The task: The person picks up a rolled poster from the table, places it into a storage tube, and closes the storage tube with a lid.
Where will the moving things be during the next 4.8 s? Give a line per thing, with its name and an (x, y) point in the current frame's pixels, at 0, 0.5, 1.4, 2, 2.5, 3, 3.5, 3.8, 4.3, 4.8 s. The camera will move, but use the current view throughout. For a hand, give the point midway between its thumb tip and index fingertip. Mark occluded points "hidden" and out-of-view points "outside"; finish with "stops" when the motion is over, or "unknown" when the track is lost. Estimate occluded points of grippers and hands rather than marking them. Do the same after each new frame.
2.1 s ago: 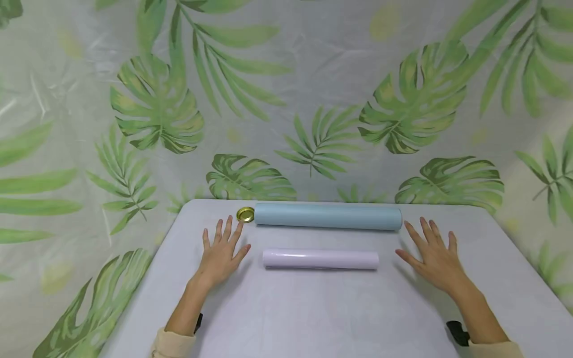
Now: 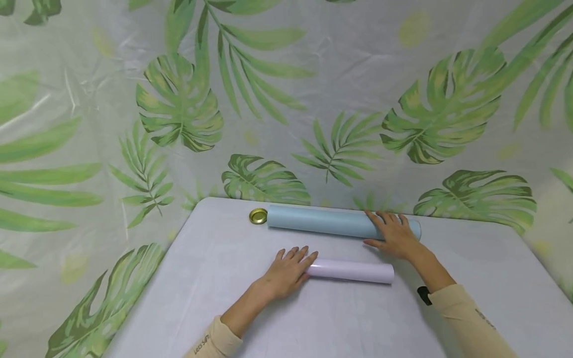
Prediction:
rolled pale lilac poster: (335, 270) (334, 268) (285, 254) (257, 240) (258, 239) (260, 240) (262, 246) stops
light blue storage tube: (343, 222) (343, 222) (380, 228) (417, 240) (414, 247) (411, 248) (407, 248) (398, 250) (386, 252) (375, 252)
left hand: (316, 262) (316, 261) (268, 251) (239, 241) (239, 239) (239, 239) (241, 243) (246, 244) (257, 242) (265, 243)
right hand: (368, 225) (367, 225) (404, 233) (440, 247) (437, 253) (434, 254) (430, 253) (423, 253) (414, 254) (403, 254)

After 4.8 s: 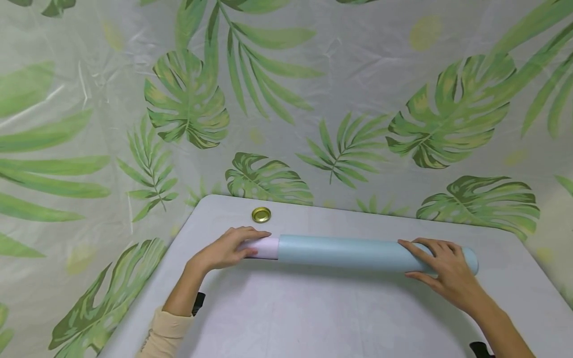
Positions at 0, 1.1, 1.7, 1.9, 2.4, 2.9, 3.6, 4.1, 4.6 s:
left hand: (268, 242) (274, 237) (249, 226) (254, 229) (258, 231) (268, 232) (276, 237) stops

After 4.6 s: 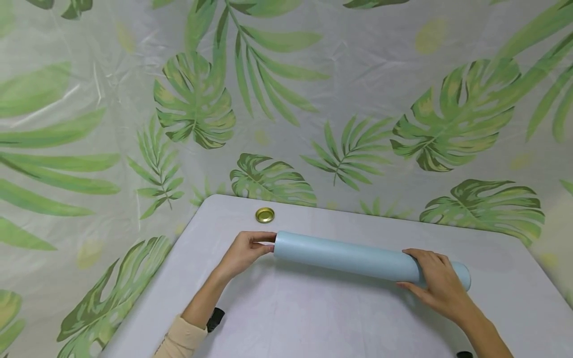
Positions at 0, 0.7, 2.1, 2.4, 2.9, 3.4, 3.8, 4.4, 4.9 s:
light blue storage tube: (372, 261) (383, 263) (382, 262) (383, 260) (383, 258) (382, 258) (379, 257) stops
round gold lid: (265, 215) (265, 215) (267, 213) (264, 213) (257, 210) (267, 219) (276, 228) (281, 233) (280, 236)
left hand: (279, 241) (249, 221) (276, 214) (275, 213) (269, 209) (273, 218) (282, 226) (288, 231) (288, 234)

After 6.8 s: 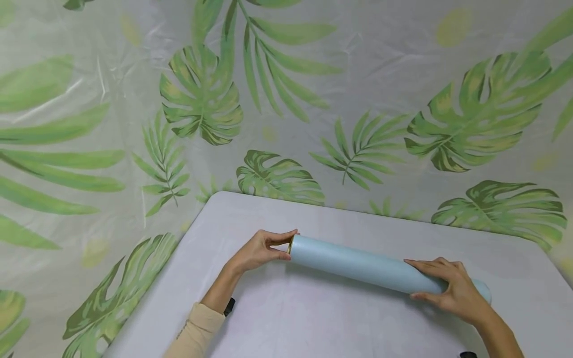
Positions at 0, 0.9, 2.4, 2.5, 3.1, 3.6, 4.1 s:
round gold lid: (291, 245) (282, 239) (279, 242) stops
left hand: (298, 244) (289, 237) (288, 241) stops
right hand: (410, 277) (405, 271) (399, 276) (400, 275) (401, 274) (401, 274) (393, 271)

